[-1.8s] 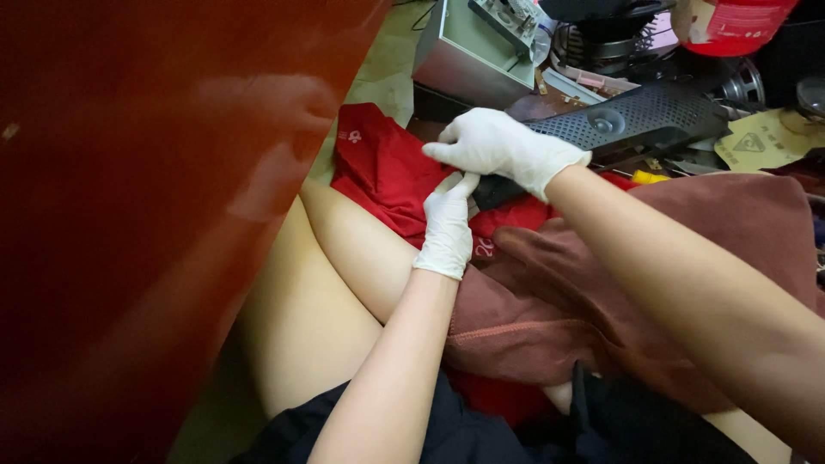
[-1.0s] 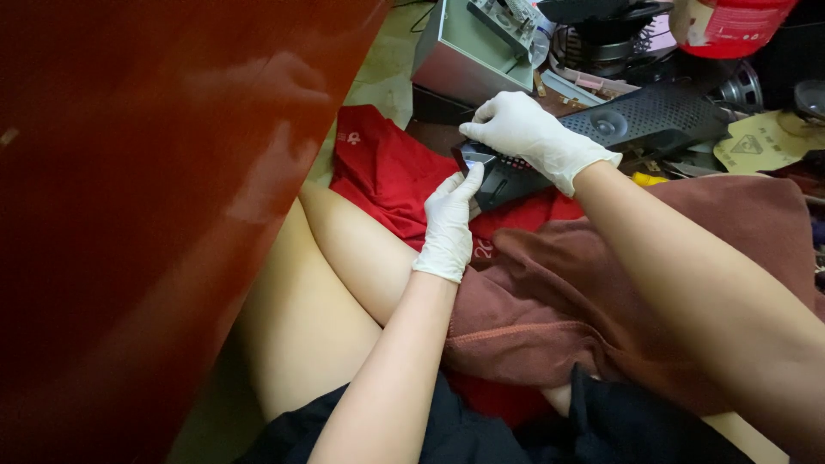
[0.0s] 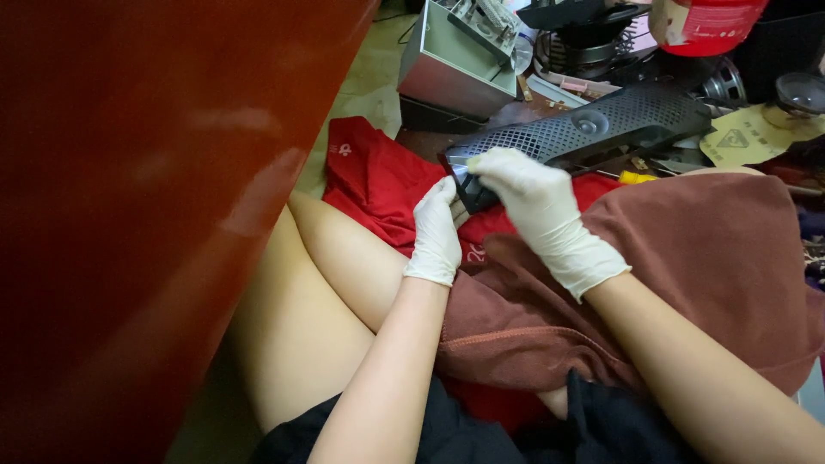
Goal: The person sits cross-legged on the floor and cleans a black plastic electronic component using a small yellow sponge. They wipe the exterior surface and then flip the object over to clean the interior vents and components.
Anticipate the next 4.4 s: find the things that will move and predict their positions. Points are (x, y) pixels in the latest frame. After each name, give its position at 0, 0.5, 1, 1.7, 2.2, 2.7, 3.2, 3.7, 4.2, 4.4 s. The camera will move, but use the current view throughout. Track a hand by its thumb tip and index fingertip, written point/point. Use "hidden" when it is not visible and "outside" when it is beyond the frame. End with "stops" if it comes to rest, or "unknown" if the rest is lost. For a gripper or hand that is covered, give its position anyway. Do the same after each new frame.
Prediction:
small yellow sponge: (473, 162) (501, 145) (470, 164) (519, 139) (491, 146) (482, 157) (463, 167) (451, 165) (457, 145) (462, 151)
left hand: (449, 176)/(450, 172) (448, 174)/(448, 172) (450, 176)/(453, 173) (451, 173)/(452, 171) (449, 175)/(450, 173) (449, 176)/(453, 172) (451, 175)/(453, 172) (459, 174)/(460, 169) (439, 163)/(457, 155) (422, 161)/(460, 159)
right hand: (478, 173)/(466, 166) (504, 155)/(495, 148) (477, 172)/(461, 167) (527, 146)/(517, 140) (499, 155)/(489, 149) (496, 164)/(482, 157) (474, 177)/(463, 170) (457, 179)/(448, 172) (458, 180)/(448, 161) (461, 188)/(455, 171)

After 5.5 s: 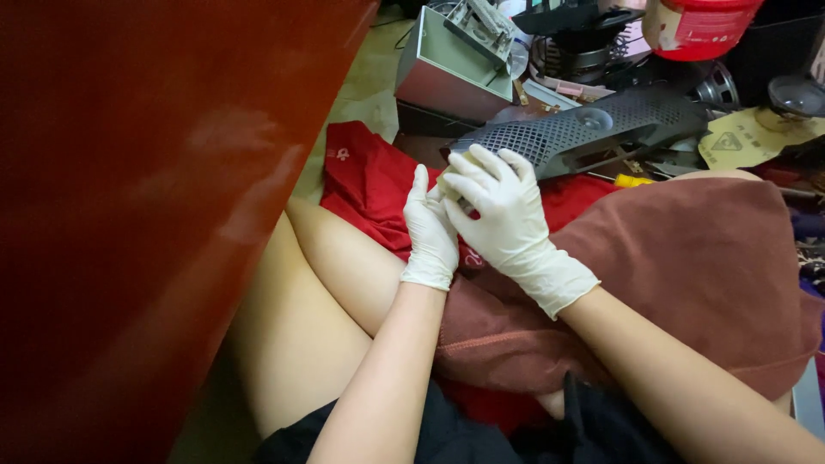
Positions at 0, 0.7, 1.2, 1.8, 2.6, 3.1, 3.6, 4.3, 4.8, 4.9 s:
black plastic vented panel: (583, 130) (592, 129) (591, 130) (583, 130) (578, 130) (547, 147) (524, 156) (511, 163) stops
small yellow sponge: (449, 182) (447, 155) (457, 158) (490, 155) (524, 151) (473, 145) (462, 157) (463, 172) stops
left hand: (416, 163)/(459, 160) (418, 157)/(464, 164) (417, 157)/(468, 166) (464, 158)/(468, 171) (475, 173)/(467, 179) (404, 147)/(408, 161) (393, 157)/(387, 168) (398, 167)/(376, 185) (450, 213)/(417, 163) (448, 215)/(419, 163)
right hand: (443, 194)/(443, 176) (444, 173)/(442, 155) (449, 174)/(451, 163) (484, 164)/(485, 158) (520, 160)/(524, 146) (474, 171)/(472, 144) (464, 185)/(461, 154) (465, 198)/(463, 170) (459, 201)/(460, 170) (457, 202)/(460, 170)

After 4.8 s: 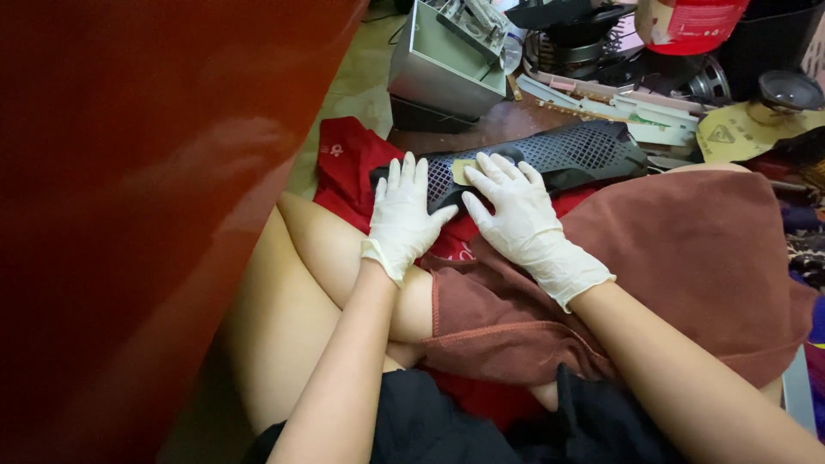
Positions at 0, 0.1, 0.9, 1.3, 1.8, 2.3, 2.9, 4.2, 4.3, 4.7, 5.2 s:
small yellow sponge: (463, 171) (463, 171) (470, 171) (473, 171) (471, 175) (478, 175) (483, 172) (476, 154) (476, 154) (464, 162) (456, 169)
right hand: (463, 198)/(464, 168) (461, 200)/(463, 168) (468, 194)/(471, 167) (470, 194)/(475, 168) (473, 194)/(473, 172) (476, 193)/(479, 174) (476, 196)/(480, 168) (471, 184)/(480, 149) (469, 185)/(479, 150) (460, 196)/(463, 157) (455, 203)/(462, 161)

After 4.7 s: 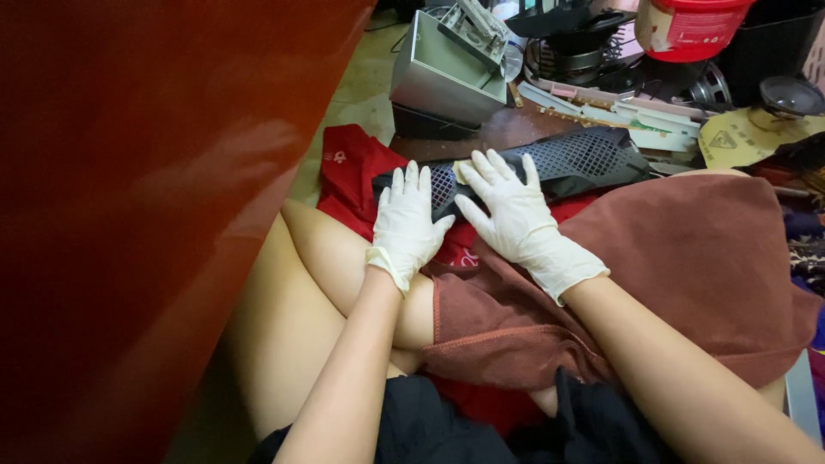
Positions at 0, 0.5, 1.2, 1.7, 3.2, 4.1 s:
small yellow sponge: (462, 170) (454, 177) (450, 186) (449, 188) (488, 148) (547, 146)
right hand: (459, 203)/(461, 165) (454, 210)/(460, 169) (454, 213)/(449, 186) (452, 209)/(447, 192) (490, 159)/(490, 147) (534, 162)/(539, 148)

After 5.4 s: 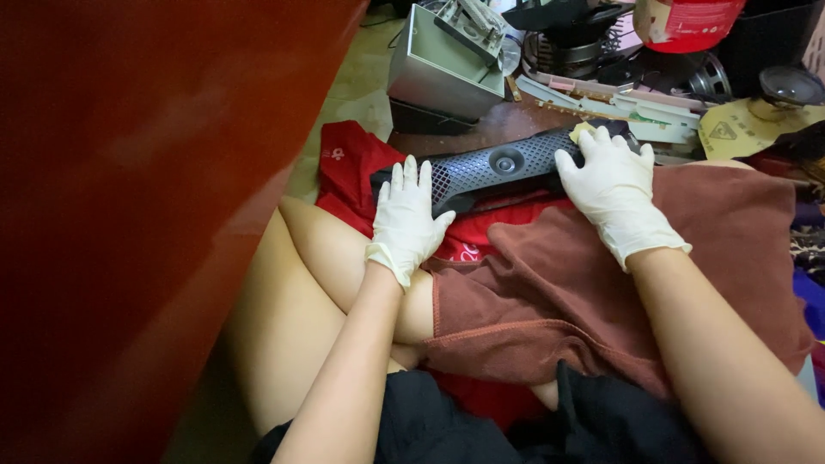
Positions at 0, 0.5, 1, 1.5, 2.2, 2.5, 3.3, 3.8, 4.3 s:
small yellow sponge: (580, 133) (594, 127) (618, 126) (590, 122) (595, 117) (589, 119) (593, 132) (586, 149) (587, 144)
left hand: (452, 216)/(424, 163) (451, 217)/(423, 164) (449, 212)/(422, 159) (454, 217)/(426, 164) (448, 213)/(420, 161) (463, 219)/(424, 160) (544, 195)/(515, 154) (537, 195)/(509, 154) (536, 197)/(507, 152)
right hand: (553, 150)/(577, 136) (568, 139)/(591, 131) (597, 135)/(613, 133) (573, 136)/(585, 131) (589, 141)/(592, 119) (573, 131)/(584, 117) (592, 149)/(587, 132) (600, 183)/(584, 150) (596, 160)/(584, 145)

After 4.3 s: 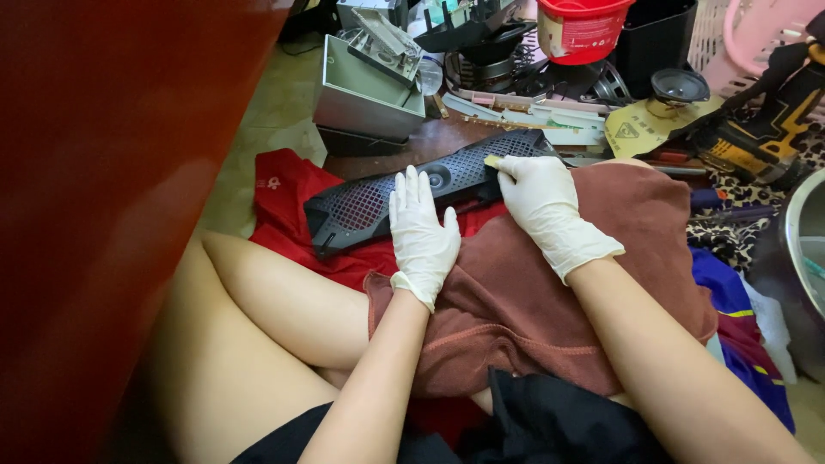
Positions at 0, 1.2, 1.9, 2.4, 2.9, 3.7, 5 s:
small yellow sponge: (494, 161) (495, 167) (489, 171) (509, 159) (522, 154) (481, 178) (536, 135)
right hand: (504, 175)/(492, 162) (506, 179)/(506, 171) (498, 186)/(496, 174) (514, 177)/(515, 169) (510, 174)/(513, 165) (487, 196)/(488, 187) (538, 148)/(543, 140)

